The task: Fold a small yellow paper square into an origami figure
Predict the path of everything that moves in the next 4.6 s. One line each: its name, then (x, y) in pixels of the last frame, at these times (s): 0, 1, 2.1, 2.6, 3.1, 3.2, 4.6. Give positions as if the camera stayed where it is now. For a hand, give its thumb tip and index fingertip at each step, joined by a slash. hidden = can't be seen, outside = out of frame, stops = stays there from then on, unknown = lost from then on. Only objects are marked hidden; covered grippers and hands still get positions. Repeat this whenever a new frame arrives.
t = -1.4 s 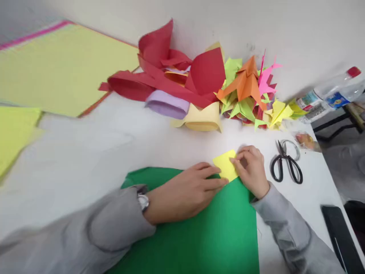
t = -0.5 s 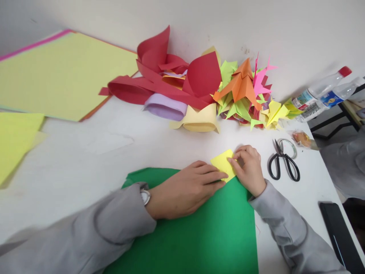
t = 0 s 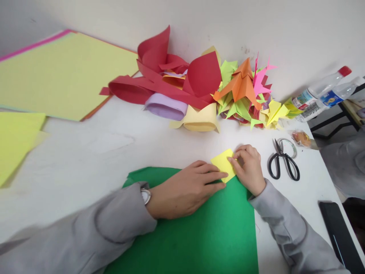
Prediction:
left hand: (215, 192)/(227, 188) (216, 195)/(228, 185) (222, 201)/(229, 177) (221, 201)/(230, 178) (219, 199)/(229, 180) stops

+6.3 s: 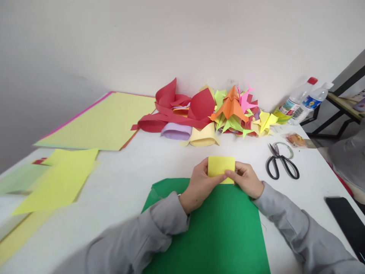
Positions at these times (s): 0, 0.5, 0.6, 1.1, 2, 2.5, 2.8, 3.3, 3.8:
small folded yellow paper square: (221, 168) (223, 168) (224, 168) (226, 167) (226, 168) (226, 168) (228, 166) (230, 164) (226, 168)
left hand: (232, 174)/(223, 163) (231, 172)/(227, 166) (231, 173)/(228, 167) (230, 173)/(227, 166) (231, 176)/(230, 169) (231, 176)/(226, 168) (231, 175)/(223, 171) (229, 173)/(225, 167) (231, 176)/(228, 166)

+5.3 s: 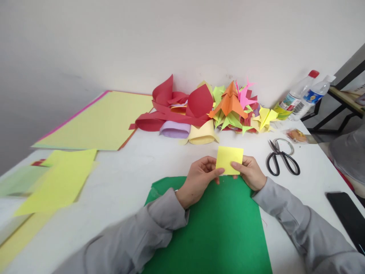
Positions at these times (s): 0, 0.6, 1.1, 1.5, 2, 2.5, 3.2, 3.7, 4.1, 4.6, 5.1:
small folded yellow paper square: (229, 161) (232, 157) (228, 163) (228, 163) (226, 161) (220, 167) (225, 162) (229, 157) stops
left hand: (227, 169)/(219, 166) (222, 165)/(217, 157) (230, 171)/(223, 162) (230, 171)/(224, 162) (227, 171)/(221, 163) (230, 174)/(222, 163) (229, 170)/(223, 159) (226, 167)/(218, 163) (224, 166)/(218, 161) (224, 168)/(221, 161) (225, 169)/(222, 161)
right hand: (231, 165)/(227, 165) (232, 161)/(228, 162) (226, 173)/(224, 172) (226, 172)/(224, 173) (228, 170)/(228, 170) (227, 170)/(227, 176) (231, 162)/(234, 170) (236, 157)/(240, 167) (237, 156)/(239, 163) stops

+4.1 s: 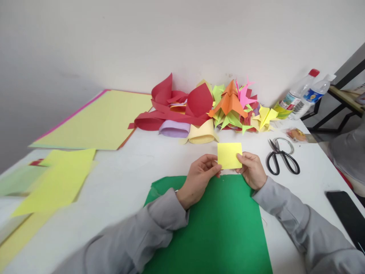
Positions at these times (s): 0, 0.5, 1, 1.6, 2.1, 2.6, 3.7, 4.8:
small folded yellow paper square: (229, 156) (229, 156) (229, 156) (230, 156) (234, 157) (230, 159) (231, 158) (233, 164)
left hand: (224, 166)/(218, 160) (224, 168)/(221, 161) (225, 168)/(221, 160) (226, 169)/(223, 178) (229, 172)/(224, 183) (228, 173)/(220, 183) (227, 174)/(221, 186) (227, 177)/(220, 186)
right hand: (237, 155)/(239, 162) (237, 154)/(239, 163) (237, 155)/(238, 162) (238, 154)/(239, 162) (225, 173)/(229, 169) (231, 163)/(231, 160) (227, 171)/(229, 162) (239, 152)/(233, 159)

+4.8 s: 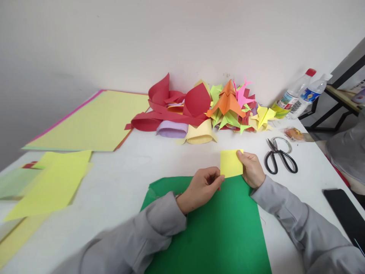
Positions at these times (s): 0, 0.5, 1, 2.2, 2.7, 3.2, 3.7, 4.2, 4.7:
small folded yellow paper square: (232, 164) (229, 157) (228, 158) (223, 163) (223, 167) stops
left hand: (225, 177)/(219, 186) (226, 174)/(220, 186) (226, 174)/(219, 185) (216, 159)/(209, 164) (213, 159)/(208, 169) (209, 153)/(210, 165) (212, 155)/(210, 163) (213, 156)/(210, 163) (214, 158)/(210, 163)
right hand: (238, 152)/(232, 159) (225, 172)/(227, 162) (234, 154)/(229, 164) (227, 167)/(230, 171) (224, 174)/(225, 174) stops

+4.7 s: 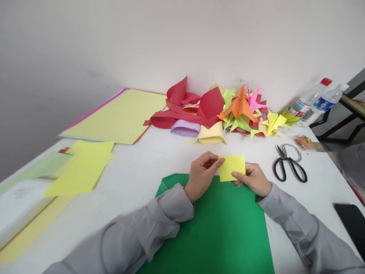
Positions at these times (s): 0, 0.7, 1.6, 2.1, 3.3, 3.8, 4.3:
left hand: (224, 159)/(220, 164) (223, 158)/(218, 167) (220, 156)/(216, 172) (228, 162)/(221, 172) (236, 174)/(238, 176) (232, 168)/(230, 175) (230, 164)/(224, 173)

